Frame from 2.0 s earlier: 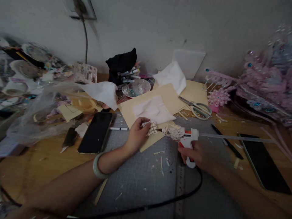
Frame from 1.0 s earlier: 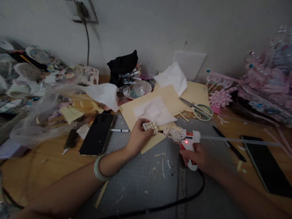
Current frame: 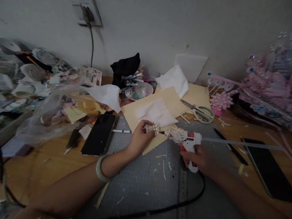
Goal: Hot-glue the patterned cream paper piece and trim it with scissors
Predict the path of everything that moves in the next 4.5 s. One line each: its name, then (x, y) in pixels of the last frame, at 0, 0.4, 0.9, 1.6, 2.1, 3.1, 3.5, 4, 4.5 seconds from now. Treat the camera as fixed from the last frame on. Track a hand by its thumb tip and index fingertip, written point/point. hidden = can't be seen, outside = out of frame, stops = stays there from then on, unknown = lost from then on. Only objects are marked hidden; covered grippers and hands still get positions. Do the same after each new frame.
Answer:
patterned cream paper piece: (153, 128) (153, 128) (154, 129) (153, 128) (157, 132) (160, 141) stops
white hot glue gun with red trigger: (190, 142) (190, 143) (190, 142) (191, 142) (202, 132) stops
left hand: (155, 132)/(152, 125) (155, 131)/(151, 125) (155, 132)/(152, 126) (155, 131)/(151, 125) (160, 134)/(156, 127) (162, 136)/(160, 134) (163, 136)/(161, 135) (163, 137)/(161, 135) (161, 138)/(162, 137)
right hand: (180, 153)/(184, 157) (180, 152)/(183, 157) (180, 152)/(183, 156) (182, 152)/(182, 156) (193, 135)/(200, 146) (166, 138)/(164, 136) (166, 139)/(164, 138) (165, 138)/(164, 140) (165, 139)/(165, 142)

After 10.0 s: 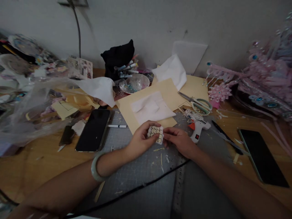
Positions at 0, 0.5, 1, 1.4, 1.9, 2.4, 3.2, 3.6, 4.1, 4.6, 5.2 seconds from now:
left hand: (160, 135)/(159, 127) (160, 134)/(159, 126) (161, 135)/(160, 127) (160, 136)/(160, 127) (159, 136)/(161, 129) (159, 137)/(165, 133) (160, 136)/(165, 131) (160, 136)/(166, 132) (160, 138)/(167, 134) (158, 134)/(162, 128) (159, 135)/(164, 129)
right hand: (162, 135)/(161, 136) (162, 135)/(161, 136) (164, 137)/(161, 137) (164, 136)/(161, 137) (163, 138)/(160, 139) (163, 137)/(163, 139) (163, 136)/(162, 140) (163, 137)/(164, 141) (163, 138)/(165, 141) (161, 138)/(160, 138) (161, 138)/(161, 141)

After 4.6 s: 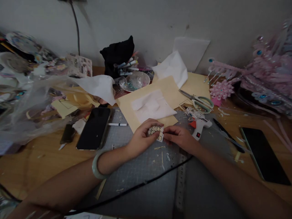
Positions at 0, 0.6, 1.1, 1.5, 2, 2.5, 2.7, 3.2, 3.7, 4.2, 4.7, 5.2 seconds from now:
left hand: (159, 132)/(163, 126) (160, 133)/(165, 127) (161, 136)/(168, 129) (158, 132)/(163, 122) (160, 133)/(164, 122) (162, 137)/(169, 127) (160, 134)/(166, 124) (160, 133)/(164, 121) unknown
right hand: (162, 136)/(161, 136) (162, 136)/(162, 139) (163, 136)/(165, 139) (162, 135)/(161, 135) (162, 134)/(161, 136) (163, 137)/(167, 140) (163, 135)/(163, 137) stops

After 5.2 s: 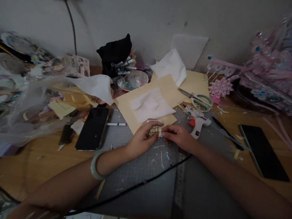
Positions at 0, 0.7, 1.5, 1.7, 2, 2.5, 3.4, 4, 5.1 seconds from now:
left hand: (159, 133)/(164, 126) (158, 131)/(162, 123) (157, 132)/(163, 127) (156, 126)/(154, 116) (156, 126)/(152, 116) (162, 131)/(157, 122) (163, 132)/(159, 123) (162, 132)/(158, 132) (166, 135)/(164, 135)
right hand: (161, 134)/(162, 137) (160, 135)/(159, 136) (165, 134)/(169, 135) (164, 127)/(165, 129) (164, 127)/(162, 127) (165, 126)/(162, 127) (162, 131)/(164, 135) (160, 137)/(161, 139) (162, 132)/(162, 136)

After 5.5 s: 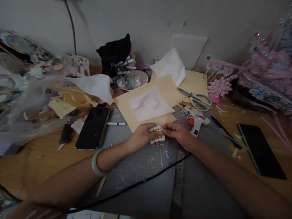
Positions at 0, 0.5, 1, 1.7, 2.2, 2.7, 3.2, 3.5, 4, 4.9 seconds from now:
left hand: (166, 134)/(163, 135) (165, 132)/(162, 133) (165, 132)/(160, 134) (161, 129)/(155, 122) (161, 130)/(160, 130) (161, 133)/(161, 135) (159, 128)/(160, 127) (162, 130)/(159, 126) (161, 130)/(157, 124) (163, 132)/(158, 127)
right hand: (161, 131)/(162, 135) (164, 126)/(163, 130) (163, 132)/(162, 132) (162, 128)/(160, 128) (161, 130)/(161, 130) (159, 132)/(164, 132) (160, 130)/(160, 133) (162, 129)/(162, 132) (162, 130)/(162, 135) (162, 130)/(163, 136)

